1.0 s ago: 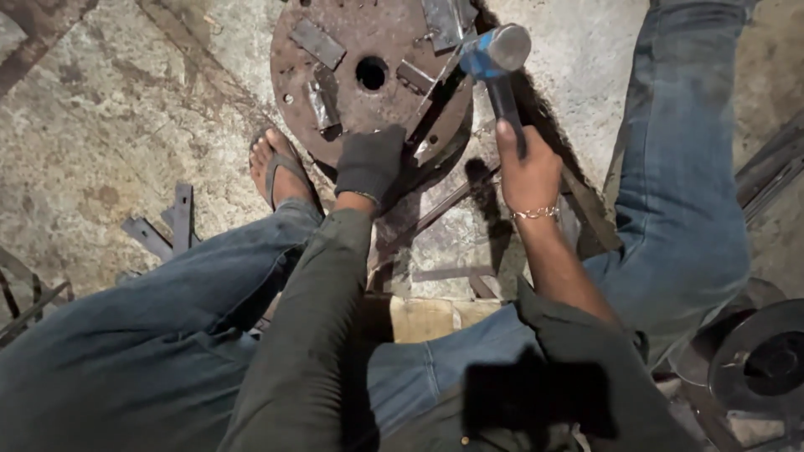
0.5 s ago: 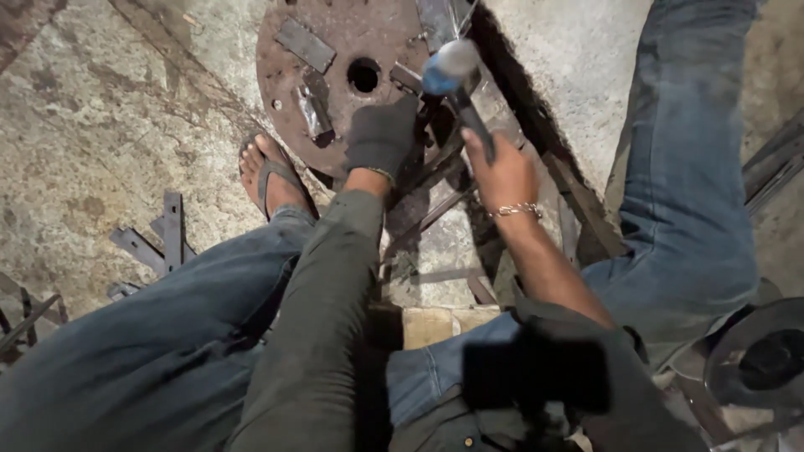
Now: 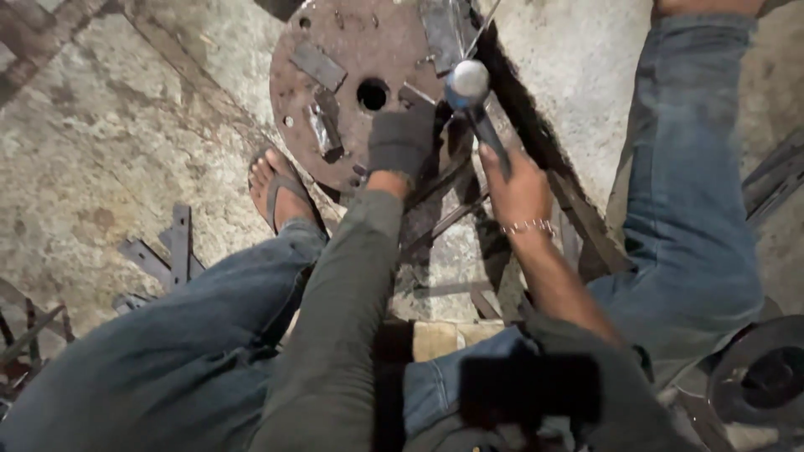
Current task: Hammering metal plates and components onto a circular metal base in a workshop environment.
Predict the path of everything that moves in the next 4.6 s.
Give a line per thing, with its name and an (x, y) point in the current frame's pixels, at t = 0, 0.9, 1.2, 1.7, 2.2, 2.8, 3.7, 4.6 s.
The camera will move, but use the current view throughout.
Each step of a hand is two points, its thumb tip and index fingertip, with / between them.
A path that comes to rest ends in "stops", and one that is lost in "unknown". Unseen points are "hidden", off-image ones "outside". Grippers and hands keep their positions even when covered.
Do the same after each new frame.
blue-headed hammer: (476, 110) (476, 105) (566, 78) (584, 94) (586, 109) stops
flat gray slotted metal strip: (454, 75) (430, 111) (436, 108) (441, 105) (552, 145) (544, 183) (550, 185) (555, 178)
long rusty metal bar: (450, 221) (450, 221) (450, 221) (450, 221) (468, 219) (490, 216) (539, 154) (552, 165)
left hand: (418, 106)/(412, 97) (401, 165)/(396, 158) (396, 165)/(396, 163) (430, 167)/(415, 159) (532, 203)/(536, 207) (464, 241)/(456, 238) (535, 148)/(531, 145) (542, 153)/(542, 143)
right hand: (484, 150)/(503, 154) (488, 150)/(501, 158) (556, 125)/(577, 132) (570, 133)/(601, 125) (568, 148)/(534, 143) (541, 179)/(553, 169) (550, 181)/(561, 158) (551, 180)/(559, 157)

